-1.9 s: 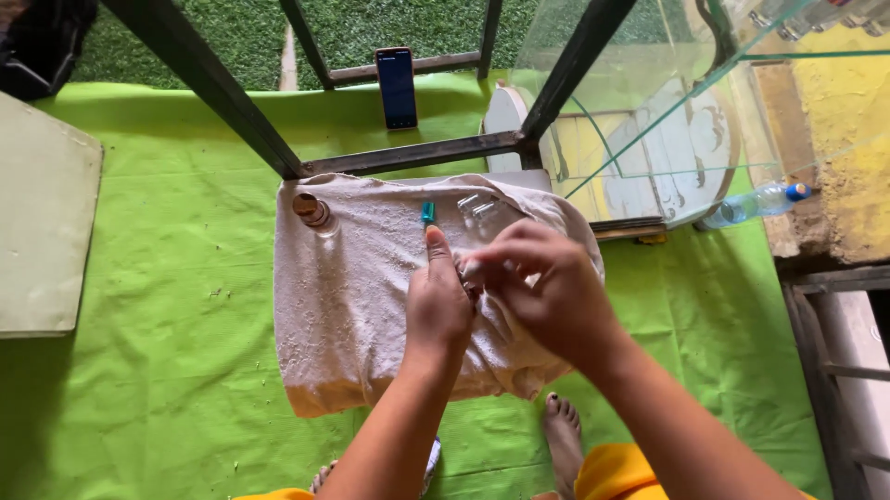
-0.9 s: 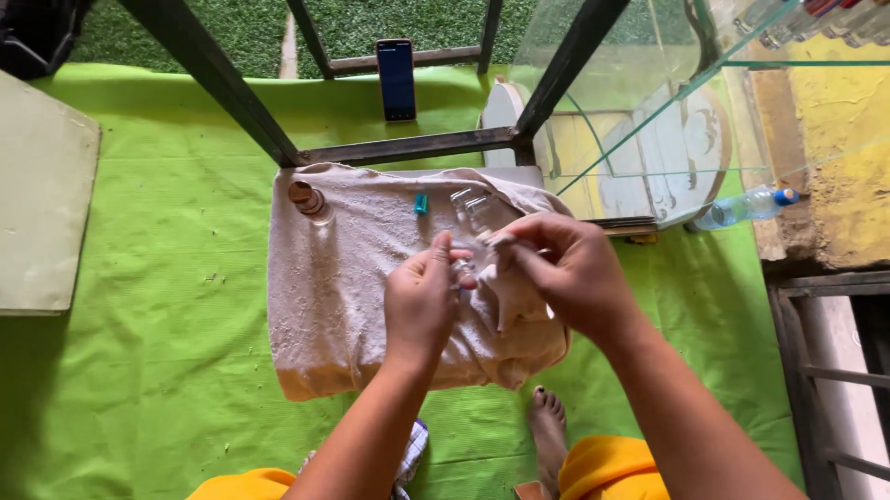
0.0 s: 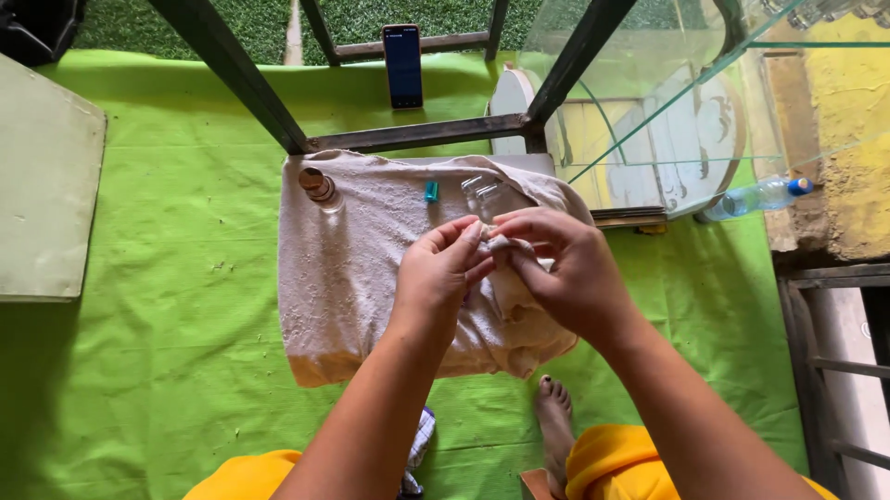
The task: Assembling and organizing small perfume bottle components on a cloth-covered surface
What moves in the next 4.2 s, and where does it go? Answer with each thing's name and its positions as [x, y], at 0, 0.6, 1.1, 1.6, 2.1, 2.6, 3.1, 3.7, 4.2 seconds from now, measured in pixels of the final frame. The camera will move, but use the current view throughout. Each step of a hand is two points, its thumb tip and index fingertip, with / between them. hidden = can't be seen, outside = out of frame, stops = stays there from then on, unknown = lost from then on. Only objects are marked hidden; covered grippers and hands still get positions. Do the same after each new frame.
small clear glass bottle: [481, 242] [445, 269] hidden hidden hidden hidden hidden hidden hidden
blue bottle cap: hidden [473, 274] [479, 267] [486, 260] [485, 243] [490, 241] hidden hidden [488, 252]
left hand: [482, 221]/[479, 222] [441, 233]/[452, 230] [468, 278]/[480, 254] [493, 261]/[489, 253] [481, 234]/[484, 229] [487, 236]/[491, 236] [513, 245]/[511, 238] [497, 221]/[496, 233] [497, 234]/[502, 244]
right hand: [504, 249]/[495, 234] [566, 212]/[558, 214] [546, 275]/[529, 254] [529, 285]/[523, 280] [518, 250]/[509, 238] [517, 246]/[503, 230] [526, 253]/[522, 234] [507, 255]/[501, 224] [522, 233]/[504, 232]

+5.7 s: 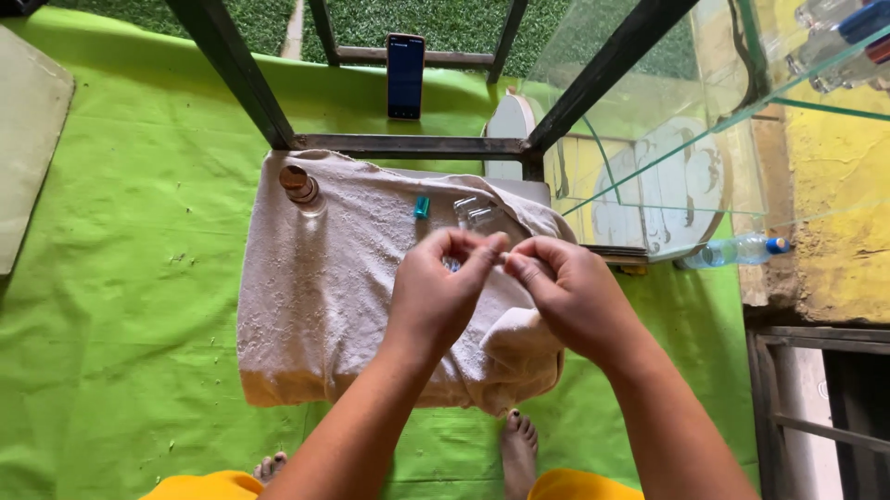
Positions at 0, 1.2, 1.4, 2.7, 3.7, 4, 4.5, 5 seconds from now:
pale pink cloth: [398, 282] [398, 278] [398, 279] [414, 291] stops
blue bottle cap: [452, 264] [472, 278] [474, 280] [479, 263] [466, 274] [483, 255] [483, 255] [477, 258]
left hand: [504, 241]/[493, 250] [478, 240]/[490, 268] [482, 260]/[495, 259] [478, 256]/[470, 250] [470, 254]/[475, 288] [473, 247]/[475, 236] [472, 245]/[474, 238] [466, 251]/[461, 248]
right hand: [513, 261]/[501, 267] [511, 274]/[496, 260] [511, 282]/[498, 269] [483, 290]/[488, 266] [485, 287]/[480, 273] [498, 273]/[499, 260] [502, 269]/[502, 257] [495, 276]/[494, 261]

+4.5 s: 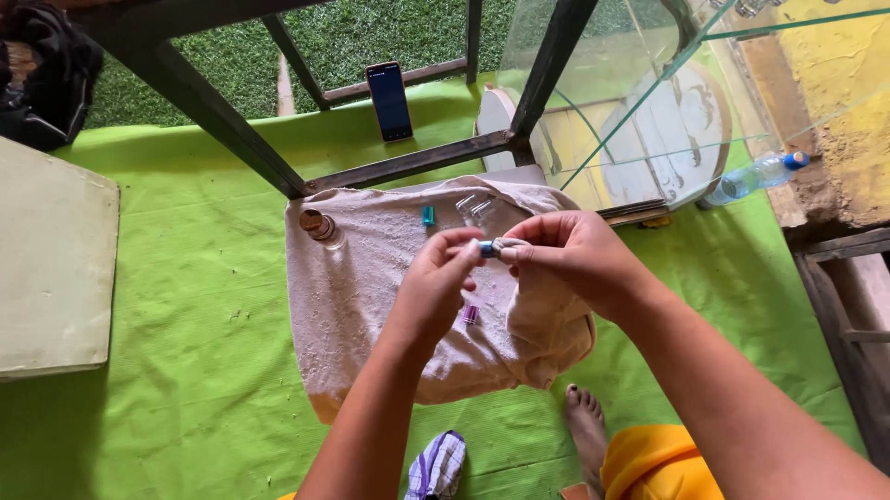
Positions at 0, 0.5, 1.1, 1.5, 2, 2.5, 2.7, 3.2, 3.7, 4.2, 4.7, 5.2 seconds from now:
blue bottle cap: [488, 249] [484, 253] [477, 267] [482, 264] [491, 270] [478, 261] [477, 258] [486, 269] [480, 258] [471, 258] [459, 263] [504, 274]
left hand: [476, 243]/[478, 236] [472, 249]/[469, 247] [470, 241]/[485, 283] [470, 245]/[482, 260] [483, 251]/[491, 271] [463, 241]/[484, 273] [480, 250]/[487, 269] [477, 243]/[493, 297] [493, 251]/[500, 266] [459, 228]/[482, 270] [450, 240]/[484, 263] [497, 246]/[509, 296]
right hand: [505, 257]/[503, 246] [501, 264]/[497, 251] [488, 274]/[483, 262] [494, 269]/[499, 247] [503, 274]/[501, 264] [503, 274]/[502, 265] [500, 274]/[499, 261] [500, 270]/[493, 256] [507, 257]/[507, 244] [485, 264]/[476, 257] [463, 250]/[459, 226] [523, 277]/[501, 283]

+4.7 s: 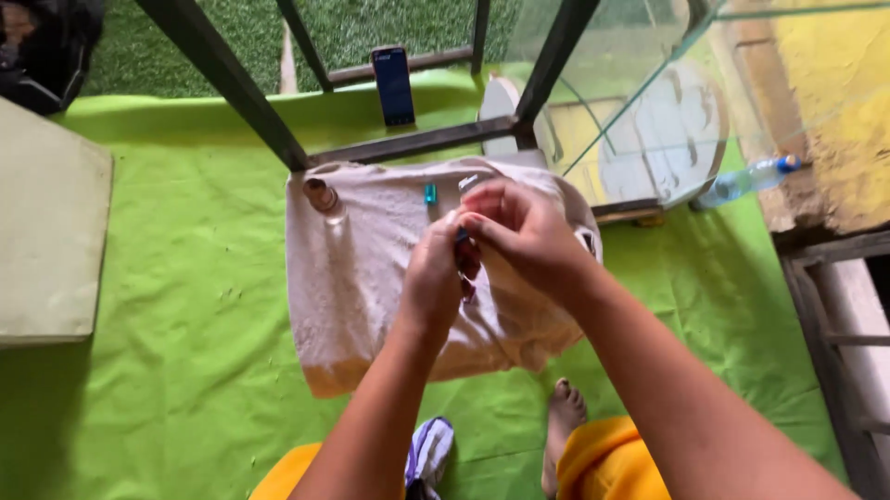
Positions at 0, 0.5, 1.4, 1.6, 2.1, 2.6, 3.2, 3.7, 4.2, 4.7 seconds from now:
blue bottle cap: [460, 236] [505, 249] [489, 226] [478, 235] [495, 225] [484, 238] [500, 244] [488, 231] [499, 223] hidden
left hand: [453, 213]/[485, 238] [499, 219]/[508, 271] [495, 228]/[500, 221] [509, 227]/[506, 245] [505, 226]/[498, 226] [509, 209]/[497, 271] [494, 198]/[512, 249] [516, 225]/[513, 255] [507, 222]/[520, 216] [505, 213]/[501, 214]
right hand: [466, 222]/[462, 198] [523, 253]/[501, 260] [507, 229]/[510, 217] [499, 242]/[504, 228] [513, 234]/[515, 225] [507, 256]/[512, 244] [508, 257]/[507, 242] [504, 257]/[511, 240] [526, 238]/[529, 228] [516, 239]/[522, 226]

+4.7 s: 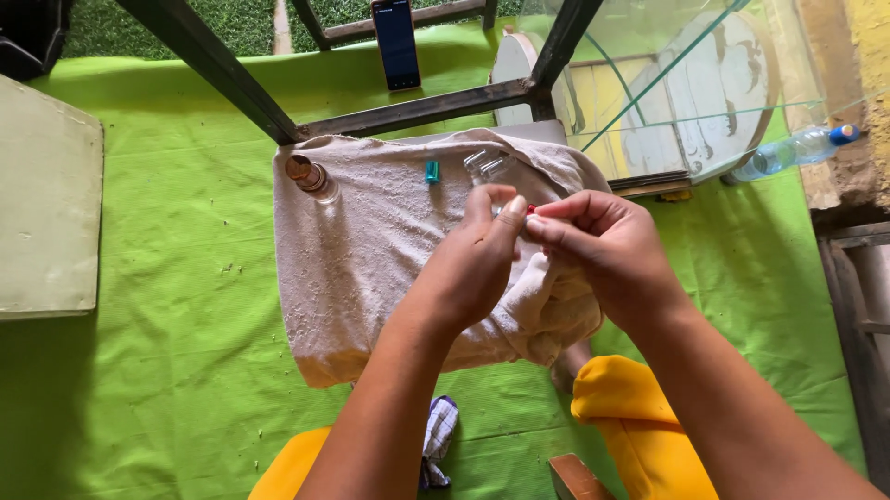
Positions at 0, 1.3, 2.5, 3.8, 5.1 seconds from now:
blue bottle cap: hidden [524, 215] [514, 237] [506, 251] [501, 250]
left hand: [516, 200]/[512, 197] [504, 208]/[520, 218] [514, 204]/[518, 258] [502, 208]/[502, 283] [495, 214]/[507, 282]
right hand: [528, 228]/[536, 212] [550, 218]/[549, 206] [520, 248]/[531, 224] [515, 254]/[522, 246] [512, 256]/[519, 250]

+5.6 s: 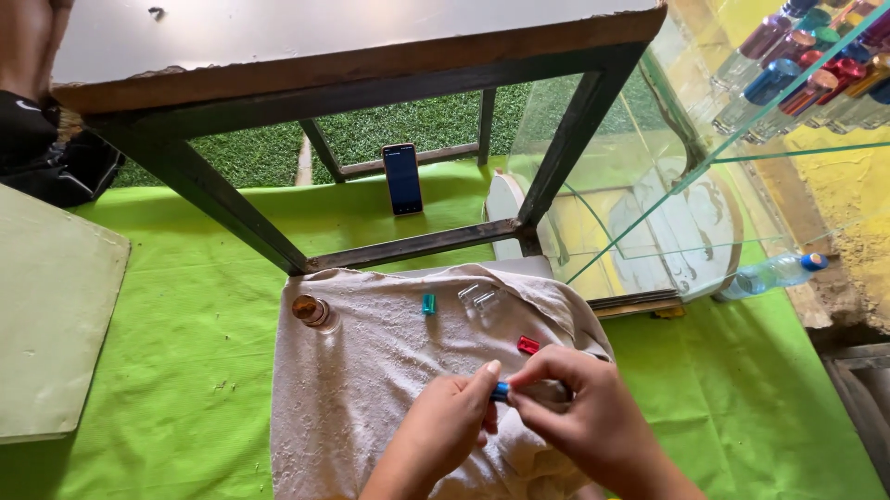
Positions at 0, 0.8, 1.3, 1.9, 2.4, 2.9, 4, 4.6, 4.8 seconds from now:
small clear glass bottle: hidden hidden hidden hidden hidden hidden [499, 367] [511, 365] [521, 361]
blue bottle cap: [501, 392] [505, 377] [533, 381] [533, 375] [518, 372] [509, 346] [534, 378] [538, 372] [555, 370]
left hand: [497, 361]/[496, 427] [502, 352]/[511, 401] [521, 357]/[526, 411] [522, 357]/[526, 393] [518, 367]/[507, 384] [498, 344]/[511, 362] [522, 352]/[502, 332] [517, 335]/[511, 318] [531, 352]/[522, 323]
right hand: [512, 397]/[514, 391] [544, 362]/[532, 347] [539, 363]/[520, 365] [530, 374]/[520, 390] [530, 387]/[531, 416] [546, 366]/[549, 379] [532, 390]/[523, 364] [529, 364]/[532, 400] [565, 330]/[548, 400]

